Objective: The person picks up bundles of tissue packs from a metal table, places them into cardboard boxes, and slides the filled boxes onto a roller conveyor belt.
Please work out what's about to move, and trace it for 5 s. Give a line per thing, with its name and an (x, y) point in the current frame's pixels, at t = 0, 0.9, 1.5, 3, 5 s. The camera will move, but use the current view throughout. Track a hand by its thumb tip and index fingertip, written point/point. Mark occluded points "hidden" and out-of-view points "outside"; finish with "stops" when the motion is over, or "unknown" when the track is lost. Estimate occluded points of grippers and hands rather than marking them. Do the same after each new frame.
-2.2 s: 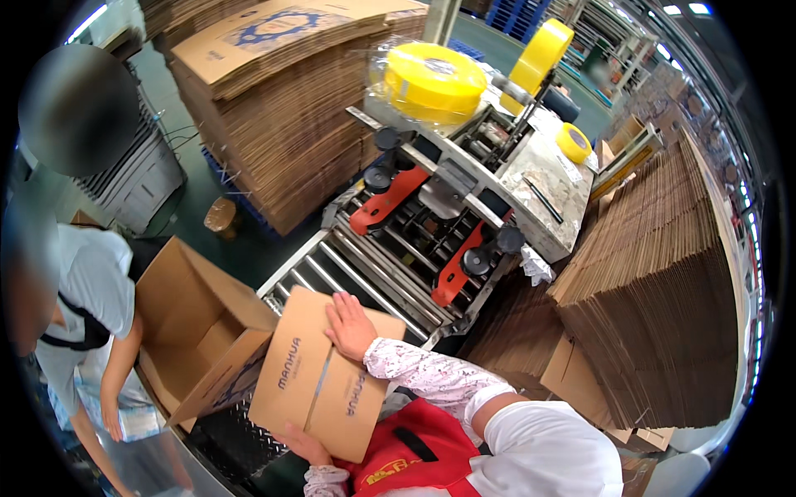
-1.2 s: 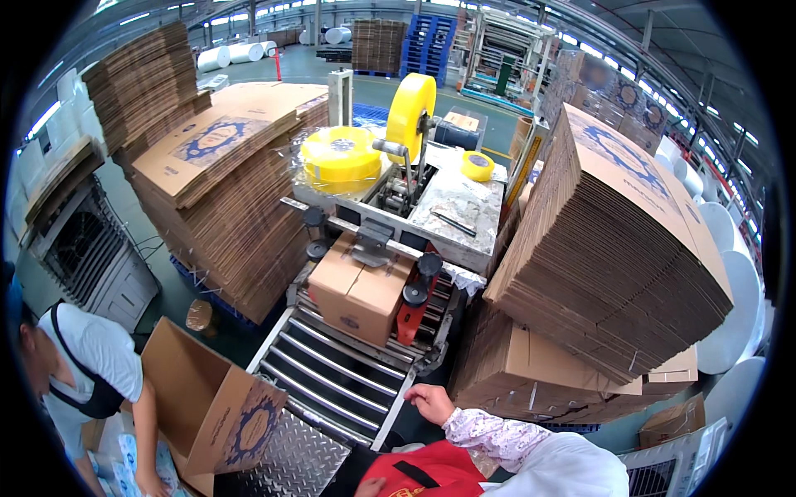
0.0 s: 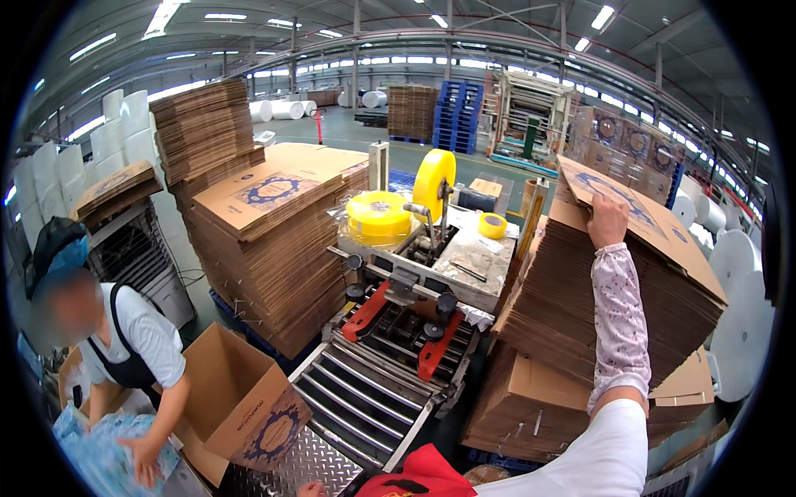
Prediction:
folding cardboard box: (637, 224) (279, 482) outside (301, 485) (265, 490)
left hand: (319, 484)/(320, 482) outside outside/(186, 495) outside outside/(294, 495)
right hand: (586, 211)/(586, 203) (339, 410)/(334, 399) (348, 482)/(349, 474) (382, 431)/(390, 441) (295, 493)/(268, 484)

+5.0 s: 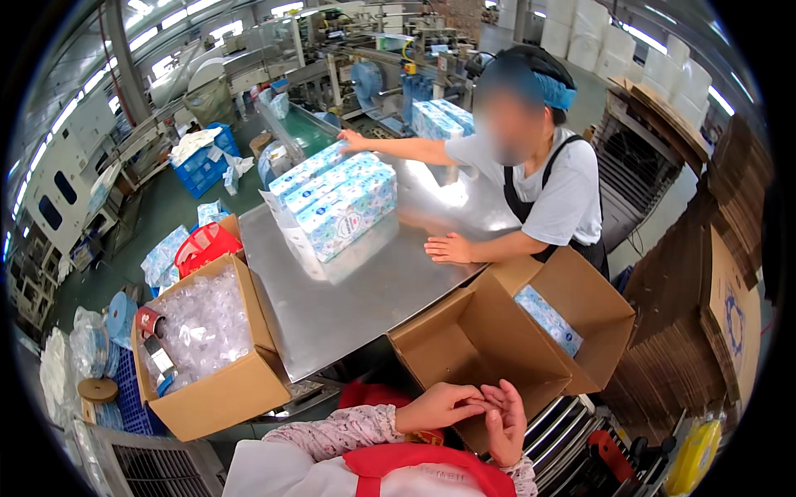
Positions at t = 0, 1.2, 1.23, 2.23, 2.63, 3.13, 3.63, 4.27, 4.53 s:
left hand: (479, 411)/(483, 399) (474, 428)/(456, 441) (474, 428)/(456, 441) (461, 433)/(454, 429) (455, 437)/(459, 430) (453, 446)/(450, 440) (455, 447)/(455, 442) (386, 356)/(389, 352) (315, 247)/(305, 232)
right hand: (494, 411)/(505, 381) (480, 422)/(484, 392) (481, 422)/(484, 392) (465, 430)/(474, 394) (470, 436)/(475, 399) (499, 436)/(487, 406) (511, 429)/(486, 407) (415, 330)/(405, 315) (369, 256)/(371, 249)

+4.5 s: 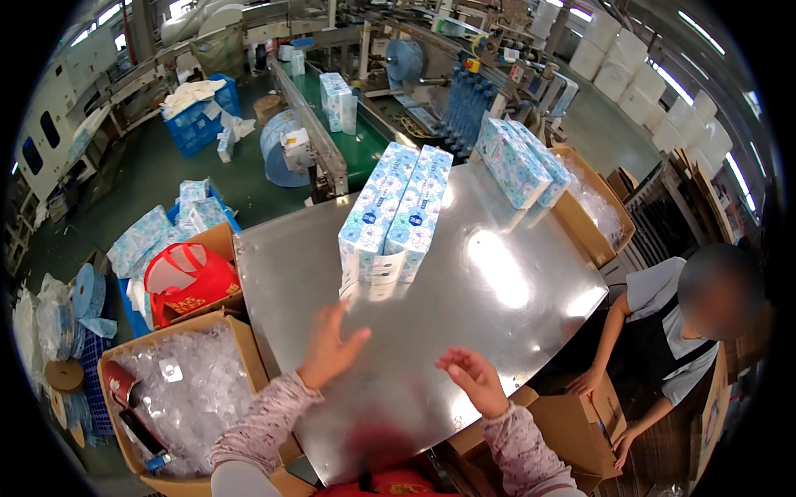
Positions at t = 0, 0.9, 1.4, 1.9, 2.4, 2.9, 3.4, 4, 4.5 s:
blue floral tissue pack: (419, 211) (481, 381) (476, 388) (440, 386) (451, 379) stops
blue floral tissue pack: (377, 205) (434, 368) (417, 371) (380, 386) (385, 377) (384, 379) (391, 391) (403, 383) (429, 433)
blue floral tissue pack: (337, 102) (337, 102) (424, 233) (350, 366) (334, 343) (329, 338) (334, 360) (323, 360) (323, 360)
left hand: (368, 336)/(350, 305) (431, 330)/(429, 289) (385, 285)/(388, 270) (353, 415)/(354, 396) (368, 344)/(356, 313) (373, 356)/(361, 326) (380, 359)/(378, 340) (391, 370)/(397, 361) (407, 376)/(406, 352)
right hand: (453, 370)/(450, 351) (477, 407)/(484, 399) (467, 404)/(477, 386) (452, 347)/(443, 347) (373, 303)/(364, 288) (361, 304)/(363, 310) (400, 294)/(400, 292) (390, 309)/(385, 313) (434, 355)/(428, 349)

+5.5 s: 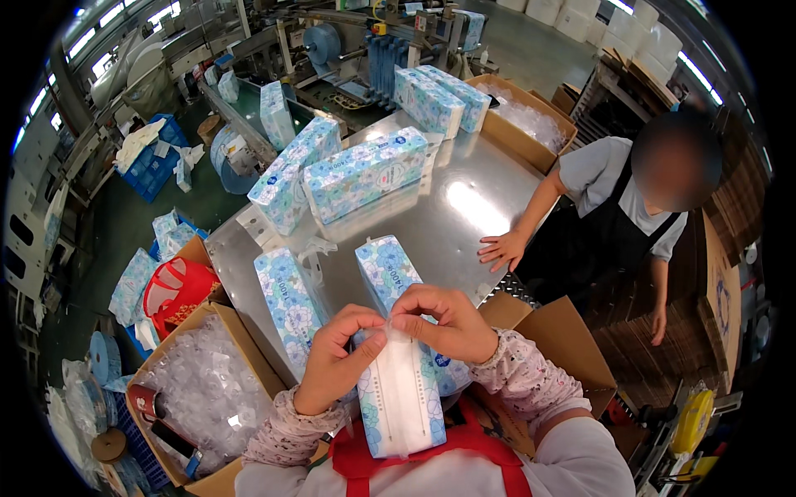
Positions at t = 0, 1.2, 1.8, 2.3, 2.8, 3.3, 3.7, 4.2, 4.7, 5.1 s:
blue floral tissue pack: (404, 298) (404, 298) (404, 298) (404, 298) (404, 298) (404, 298) (404, 298) (404, 298) (411, 316) (325, 339)
blue floral tissue pack: (399, 391) (403, 393) (400, 387) (401, 388) (396, 382) (401, 382) (365, 346) (176, 223) (153, 221) (153, 221)
blue floral tissue pack: (295, 317) (295, 317) (295, 317) (295, 317) (295, 317) (295, 317) (295, 317) (295, 317) (302, 328) (286, 364)
left hand: (382, 336)/(383, 329) (380, 332)/(378, 326) (379, 337)/(382, 324) (385, 338)/(389, 326) (374, 325)/(372, 319) (386, 327)/(390, 319) (318, 311)/(317, 305) (61, 247)/(67, 239) (284, 308)/(277, 299) (291, 373)/(278, 358)
right hand: (400, 324)/(395, 320) (396, 350)/(391, 332) (420, 343)/(415, 313) (407, 325)/(402, 315) (440, 320)/(436, 315) (466, 338)/(462, 335) (464, 333)/(460, 331) (471, 337)/(467, 339) (422, 304)/(420, 299) (335, 308)/(334, 298)

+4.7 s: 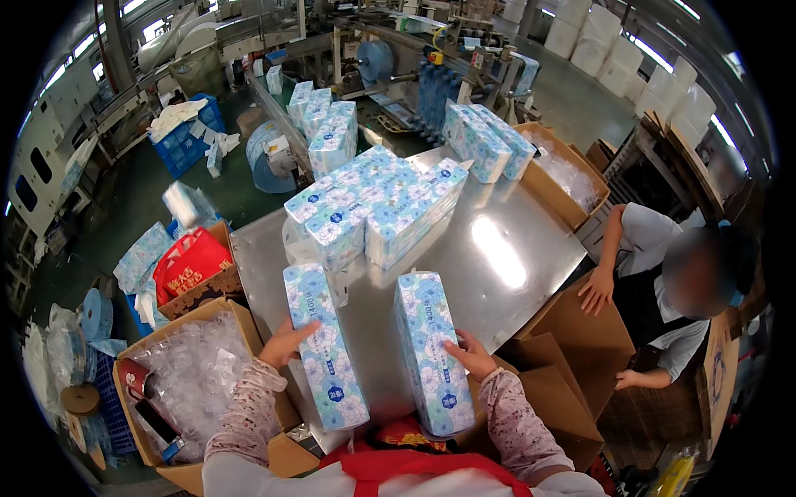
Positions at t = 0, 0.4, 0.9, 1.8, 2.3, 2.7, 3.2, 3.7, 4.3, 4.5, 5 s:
blue floral tissue pack: (434, 352) (344, 359) (355, 340) (355, 340) (355, 340) (355, 340) (366, 337) (555, 369) (498, 440) (504, 444) (494, 441)
blue floral tissue pack: (325, 345) (298, 374) (300, 354) (305, 342) (308, 343) (309, 341) (329, 314) (427, 319) (482, 473) (481, 462) (468, 458)
blue floral tissue pack: (358, 209) (358, 209) (358, 209) (368, 206) (440, 250) (404, 306) (416, 333) (679, 379) (540, 424) (542, 432) (530, 430)
left hand: (310, 323)/(302, 311) (304, 387)/(291, 369) (306, 375)/(291, 355) (303, 360)/(301, 349) (304, 358)/(302, 344) (301, 347)/(299, 334) (296, 352)/(307, 358) (427, 461)/(448, 439) (471, 465)/(486, 441) (457, 465)/(466, 446) (438, 451)/(434, 432)
right hand: (446, 343)/(442, 337) (359, 331)/(358, 321) (401, 297)/(403, 294) (367, 247)/(347, 209) (450, 282)/(428, 254) (427, 314)/(427, 291) (427, 316)/(408, 306) (635, 452)/(629, 388) (517, 435)/(521, 418) (532, 443)/(540, 436) (521, 438)/(535, 416)

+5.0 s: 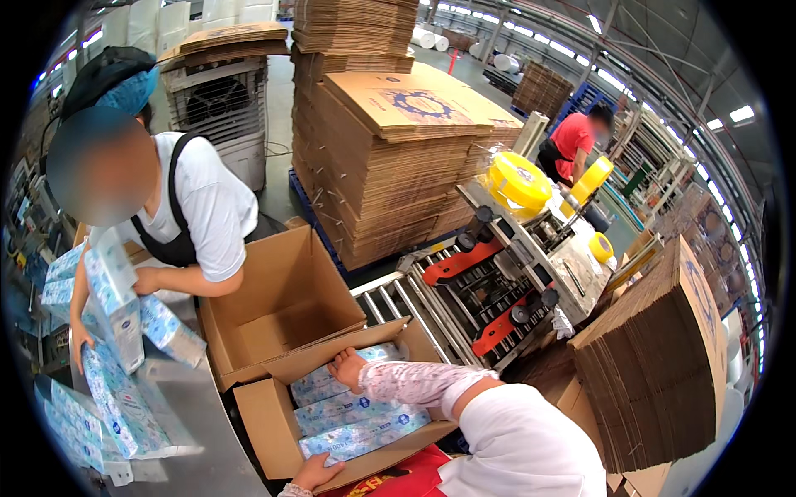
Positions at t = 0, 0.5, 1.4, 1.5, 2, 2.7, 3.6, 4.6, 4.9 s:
blue floral tissue pack: (342, 376) (329, 386) (330, 389) (330, 389) (330, 389) (330, 389) (330, 389) (330, 389) hidden
left hand: (345, 466)/(329, 456) (353, 467)/(338, 457) (278, 470)/(273, 466) (278, 480)/(270, 476) unknown
right hand: (353, 382)/(332, 362) (371, 385)/(358, 369) (346, 440)/(331, 394) (341, 440)/(331, 393) (308, 427)/(314, 425) (307, 436)/(311, 431) (362, 390)/(356, 391) (212, 435)/(212, 434) (167, 427)/(169, 419)

